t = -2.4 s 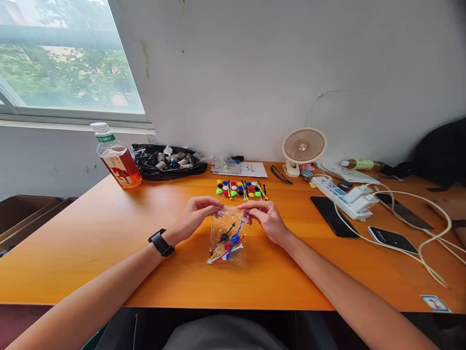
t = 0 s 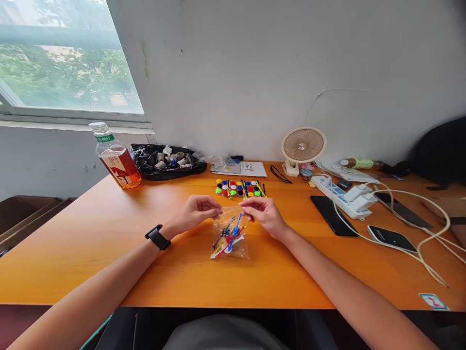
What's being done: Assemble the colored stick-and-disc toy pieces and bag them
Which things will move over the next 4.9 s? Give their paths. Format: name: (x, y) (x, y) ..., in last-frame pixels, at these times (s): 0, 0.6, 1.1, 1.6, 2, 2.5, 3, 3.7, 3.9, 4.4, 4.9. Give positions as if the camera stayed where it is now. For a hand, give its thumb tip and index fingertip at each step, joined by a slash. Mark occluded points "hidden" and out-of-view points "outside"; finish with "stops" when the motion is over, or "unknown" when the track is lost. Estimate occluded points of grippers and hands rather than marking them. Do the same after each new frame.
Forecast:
clear plastic bag of toy pieces: (229, 235) (229, 238) (228, 238) (223, 241) (221, 246) (226, 244) (227, 242) (228, 245) (227, 243) (219, 241) (180, 194)
left hand: (223, 211)/(221, 210) (228, 217)/(225, 212) (225, 214)/(223, 216) (229, 218)/(228, 217) (231, 220)/(228, 225) (227, 216)/(222, 223) (227, 215)/(224, 221) (230, 220)/(227, 223) (229, 217)/(223, 220) (227, 216)/(224, 218) (179, 180)/(176, 182)
right hand: (242, 208)/(240, 206) (235, 214)/(235, 213) (237, 214)/(238, 217) (234, 217)/(235, 220) (231, 220)/(231, 223) (236, 220)/(240, 221) (237, 217)/(243, 217) (234, 221)/(238, 221) (234, 218)/(240, 220) (234, 218)/(237, 218) (239, 218)/(237, 217)

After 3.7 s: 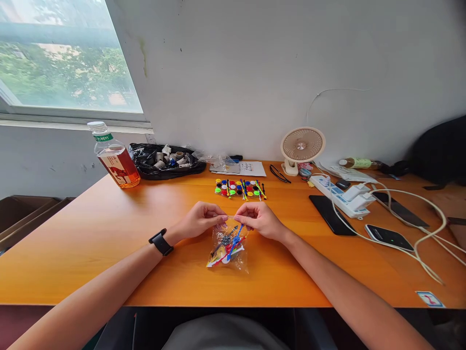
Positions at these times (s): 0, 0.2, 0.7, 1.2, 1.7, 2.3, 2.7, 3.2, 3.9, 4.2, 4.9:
clear plastic bag of toy pieces: (227, 245) (226, 243) (219, 240) (179, 194) (213, 197) (170, 194) (157, 187) (166, 188) stops
left hand: (230, 220)/(226, 223) (228, 217)/(222, 220) (226, 215)/(224, 217) (178, 180)/(176, 181) (204, 207)/(205, 209) (200, 200)/(201, 197) (187, 190)/(189, 184) (218, 203)/(225, 190) (224, 208)/(232, 197) stops
right hand: (233, 220)/(237, 220) (234, 218)/(239, 219) (233, 217)/(236, 218) (238, 217)/(237, 217) (235, 221)/(232, 216) (235, 222)/(231, 216) (235, 222)/(231, 215) (227, 217)/(225, 208) (228, 219)/(224, 209) (228, 219)/(224, 214) (229, 220)/(225, 217)

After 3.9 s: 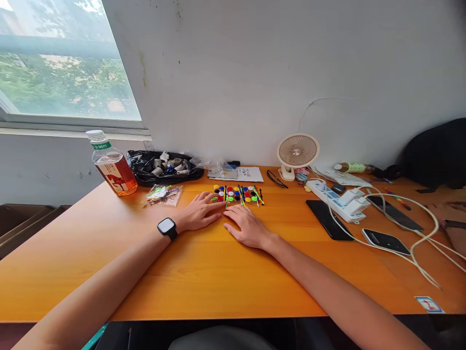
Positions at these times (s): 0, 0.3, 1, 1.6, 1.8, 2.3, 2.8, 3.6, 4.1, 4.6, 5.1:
green toy disc: (214, 199) (214, 199) (214, 200) (214, 199) (215, 203) (216, 212) (228, 218) (230, 222) stops
green toy stick: hidden (227, 206) (228, 205) (227, 208) (227, 214) (229, 221) (233, 225) (228, 232) (226, 219) (226, 221) (234, 225)
left hand: (222, 215)/(230, 204) (222, 215)/(229, 202) (222, 215)/(228, 202) (222, 215)/(228, 200) (220, 212)/(225, 193) (213, 213)/(221, 205) (227, 219)/(227, 219) (230, 219)/(229, 219) (231, 226)/(232, 222) (230, 224)/(231, 223) (230, 226)/(231, 228)
right hand: (226, 225)/(222, 215) (226, 226)/(222, 220) (227, 227)/(224, 224) (226, 229)/(223, 228) (226, 229)/(222, 225) (232, 221)/(224, 221) (237, 221)/(234, 226) (236, 227)/(236, 229) (235, 220)/(235, 221) (235, 221)/(235, 224) (237, 225)/(237, 230)

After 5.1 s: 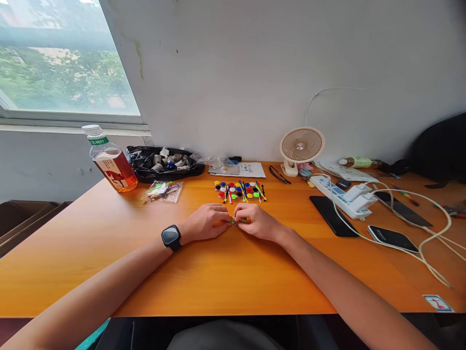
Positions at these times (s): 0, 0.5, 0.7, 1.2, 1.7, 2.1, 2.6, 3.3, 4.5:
left hand: (231, 223)/(232, 226) (232, 226)/(231, 225) (231, 220)/(231, 212) (221, 201)/(223, 204) (214, 204)/(214, 204) stops
right hand: (238, 222)/(238, 228) (236, 222)/(236, 225) (236, 208)/(237, 211) (242, 197)/(245, 205) (247, 206)/(251, 212) (245, 211)/(250, 216) stops

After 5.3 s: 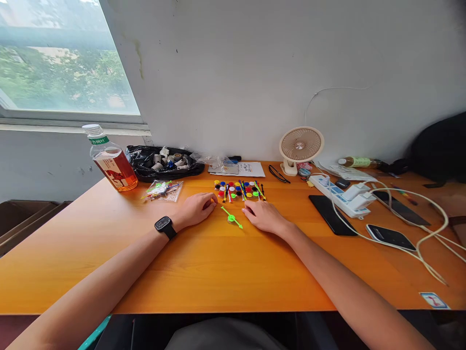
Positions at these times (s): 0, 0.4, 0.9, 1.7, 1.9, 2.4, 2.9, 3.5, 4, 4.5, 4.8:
red toy disc: (221, 194) (221, 194) (221, 194) (212, 204) (215, 203) (213, 204) (214, 200) (215, 198) (216, 200) (212, 200) (215, 205)
red toy stick: hidden hidden hidden (229, 195) (229, 195) hidden hidden (221, 199) (217, 200) (210, 191) (215, 195)
black toy stick: hidden hidden (225, 192) (225, 192) (225, 192) (225, 192) (225, 195) hidden hidden (220, 203) (221, 204)
left hand: (214, 204)/(216, 205) (214, 204)/(216, 205) (215, 203)/(221, 199) (219, 206)/(221, 206) (220, 206)/(222, 205) (221, 207)/(222, 206) (224, 204)/(222, 199) (223, 200)/(222, 195) (216, 194)/(218, 194) (216, 192)/(215, 196) (222, 199)/(220, 203)
right hand: (245, 209)/(248, 213) (245, 209)/(248, 214) (246, 207)/(248, 213) (231, 213)/(227, 208) (230, 213)/(227, 205) (230, 215)/(224, 204) (229, 215)/(224, 196) (226, 223)/(219, 203) (224, 232)/(216, 214) (235, 220)/(229, 221) (251, 212)/(246, 210)

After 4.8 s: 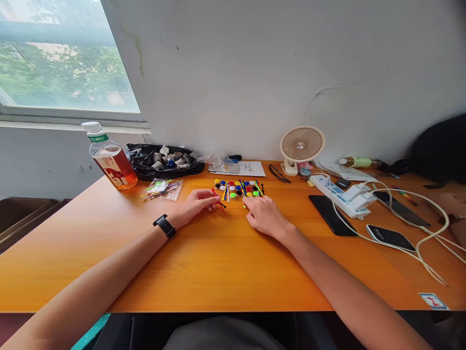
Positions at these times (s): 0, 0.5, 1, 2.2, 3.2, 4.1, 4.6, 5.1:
green toy stick: (227, 217) (227, 217) (227, 217) (227, 217) hidden hidden hidden (257, 208)
red toy disc: (216, 204) (227, 210) (228, 216) (233, 220) stops
red toy stick: (215, 194) (224, 204) (227, 214) (235, 217) (234, 220) stops
black toy stick: (221, 203) (212, 196) (212, 196) (212, 196) (212, 196) (212, 196) (212, 196) (220, 202)
left hand: (222, 198)/(220, 202) (232, 210)/(228, 212) (232, 212)/(233, 215) (236, 222)/(234, 221) (235, 224)/(235, 222) (233, 225)/(232, 224) (232, 216)/(231, 209) (213, 203)/(220, 197)
right hand: (252, 211)/(247, 210) (233, 211)/(235, 209) (226, 217)/(228, 215) (231, 225)/(233, 221) (233, 224)/(233, 222) (233, 225)/(235, 225) (235, 218)/(237, 209) (252, 191)/(252, 202)

